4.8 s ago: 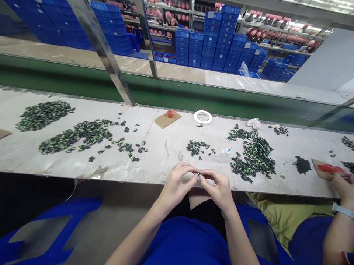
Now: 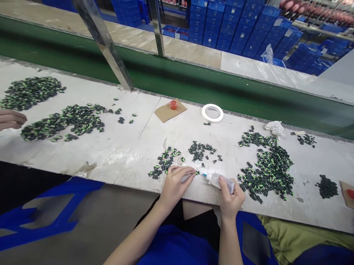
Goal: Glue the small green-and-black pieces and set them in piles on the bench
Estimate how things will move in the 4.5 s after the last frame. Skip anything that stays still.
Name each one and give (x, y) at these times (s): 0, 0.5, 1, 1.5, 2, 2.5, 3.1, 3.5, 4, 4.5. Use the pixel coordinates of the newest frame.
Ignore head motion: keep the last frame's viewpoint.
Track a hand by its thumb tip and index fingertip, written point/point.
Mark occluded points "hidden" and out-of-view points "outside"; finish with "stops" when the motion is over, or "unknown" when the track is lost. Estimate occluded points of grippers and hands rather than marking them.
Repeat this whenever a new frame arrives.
glue bottle with blue tip: (220, 182) (235, 166) (234, 165) (234, 165) (234, 165) (234, 165) (234, 165) (234, 165) (229, 172) (222, 181)
small green-and-black piece: (197, 173) (197, 174) (194, 171) (192, 169) (194, 171) (202, 179) (225, 185) hidden hidden hidden
tiny black piece: hidden hidden (203, 164) (196, 169) hidden hidden hidden hidden hidden hidden
left hand: (194, 174)/(195, 172) (196, 176)/(198, 172) (189, 171)/(192, 171) (188, 169)/(193, 168) (191, 173)/(194, 172) (199, 181)/(203, 180) (203, 183)/(205, 169) (177, 160)/(188, 162) (196, 172)/(198, 173) (193, 170)/(197, 168)
right hand: (222, 178)/(222, 190) (227, 166)/(241, 161) (203, 165)/(204, 165) (199, 170)/(195, 169) (197, 175)/(193, 171) (203, 183)/(206, 171) (228, 189)/(229, 179) (231, 175)/(241, 166) (222, 174)/(229, 167) (220, 177)/(217, 180)

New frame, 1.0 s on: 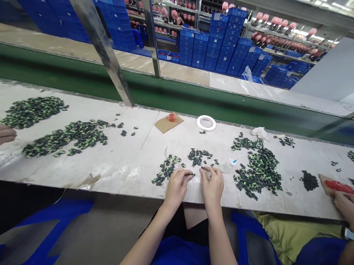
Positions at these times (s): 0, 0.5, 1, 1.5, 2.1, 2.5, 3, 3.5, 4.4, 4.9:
glue bottle with blue tip: (228, 165) (228, 165) (228, 165) (228, 165) (228, 165) (228, 165) (225, 172) (220, 180) (214, 180) (217, 180)
small green-and-black piece: (194, 174) (193, 172) (195, 173) (203, 179) (223, 184) hidden hidden hidden hidden hidden
tiny black piece: (202, 168) (195, 172) hidden hidden hidden hidden hidden hidden hidden hidden
left hand: (189, 174)/(193, 175) (189, 173)/(193, 172) (192, 176)/(195, 174) (200, 181)/(204, 180) (203, 183)/(204, 171) (178, 165)/(188, 167) (196, 175)/(198, 176) (193, 174)/(196, 172) stops
right hand: (202, 168)/(202, 169) (199, 172)/(195, 172) (197, 176)/(194, 174) (204, 182)/(205, 173) (225, 187)/(226, 179) (227, 174)/(235, 166) (219, 174)/(225, 168) (217, 176)/(215, 180) (213, 175)/(212, 184) (218, 174)/(215, 183)

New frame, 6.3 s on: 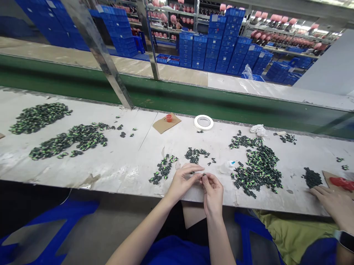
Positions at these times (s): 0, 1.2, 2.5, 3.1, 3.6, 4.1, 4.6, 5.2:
glue bottle with blue tip: (227, 167) (227, 167) (227, 167) (227, 167) (227, 167) (229, 170) (225, 177) (211, 177)
small green-and-black piece: (203, 174) (198, 178) (199, 181) (198, 186) (244, 177) hidden hidden hidden
left hand: (202, 174)/(204, 172) (194, 177)/(202, 178) (196, 183)/(199, 182) (196, 188)/(198, 185) (183, 163)/(185, 161) (181, 163)/(185, 167) (190, 176)/(193, 175) (190, 176)/(192, 172)
right hand: (203, 176)/(203, 176) (200, 180)/(197, 178) (202, 186)/(204, 176) (198, 190)/(201, 180) (240, 178)/(244, 173) (222, 170)/(227, 167) (227, 175)/(225, 180) (210, 173)/(213, 184)

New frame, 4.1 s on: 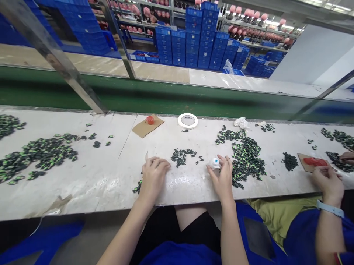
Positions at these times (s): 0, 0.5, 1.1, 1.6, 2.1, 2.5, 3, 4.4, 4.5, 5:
glue bottle with blue tip: (215, 165) (210, 173) (197, 175) (198, 175) (205, 174) (210, 164) stops
left hand: (167, 165)/(171, 168) (178, 177)/(181, 175) (178, 177)/(179, 173) (178, 176)/(180, 173) (178, 176)/(180, 174) (178, 178)/(179, 175) (178, 177)/(181, 175) (181, 178)/(183, 177) (181, 178)/(184, 176) (182, 180)/(186, 179)
right hand: (209, 166)/(214, 162) (213, 171)/(213, 175) (197, 170)/(202, 182) (198, 170)/(202, 182) (206, 169)/(207, 177) (205, 164)/(219, 162) (193, 163)/(198, 160) (187, 180)/(186, 177) (187, 179)/(184, 178) (184, 181)/(185, 173)

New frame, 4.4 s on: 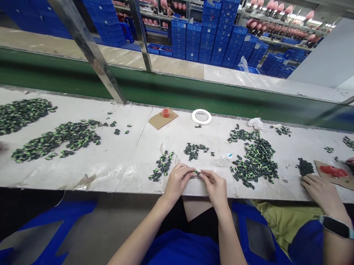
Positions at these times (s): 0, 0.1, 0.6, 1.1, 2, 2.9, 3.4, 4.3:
glue bottle with blue tip: (224, 160) (224, 160) (224, 160) (224, 160) (224, 160) (221, 165) (214, 173) (213, 173)
small green-and-black piece: (197, 173) (197, 173) (197, 174) (201, 177) (211, 178) hidden hidden hidden
left hand: (194, 172)/(196, 171) (194, 173)/(197, 171) (196, 174)/(200, 174) (199, 178)/(202, 178) (200, 180)/(201, 167) (190, 165)/(191, 168) (192, 170)/(192, 165) (192, 169)/(191, 166)
right hand: (200, 175)/(198, 173) (201, 174)/(197, 173) (198, 176)/(198, 169) (202, 180)/(203, 168) (214, 181)/(215, 173) (216, 170)/(221, 168) (216, 169)/(217, 182) (214, 168)/(217, 183)

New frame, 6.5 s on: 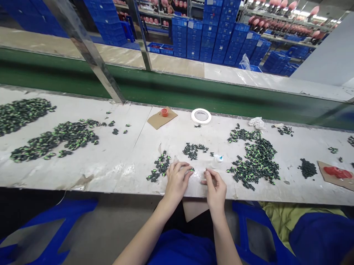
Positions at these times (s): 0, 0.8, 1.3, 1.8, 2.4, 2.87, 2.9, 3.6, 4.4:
glue bottle with blue tip: (217, 161) (217, 161) (217, 161) (217, 161) (217, 161) (218, 166) (218, 167) (207, 168) (206, 168)
small green-and-black piece: (192, 170) (198, 173) (201, 175) (203, 178) hidden hidden hidden hidden hidden
small green-and-black piece: hidden hidden hidden hidden hidden (172, 174) (176, 174) (189, 169) (189, 169)
left hand: (190, 171)/(192, 170) (195, 173)/(199, 172) (198, 177)/(203, 175) (202, 179)/(203, 178) (159, 172)/(162, 170) (173, 174)/(176, 174) (175, 174)/(179, 173) (186, 170)/(188, 167) (186, 170)/(187, 167)
right hand: (207, 171)/(204, 170) (200, 176)/(197, 173) (204, 178)/(204, 169) (205, 180)/(206, 172) (227, 170)/(237, 164) (211, 168)/(219, 166) (211, 170)/(219, 167) (209, 164)/(210, 174) (208, 164)/(210, 174)

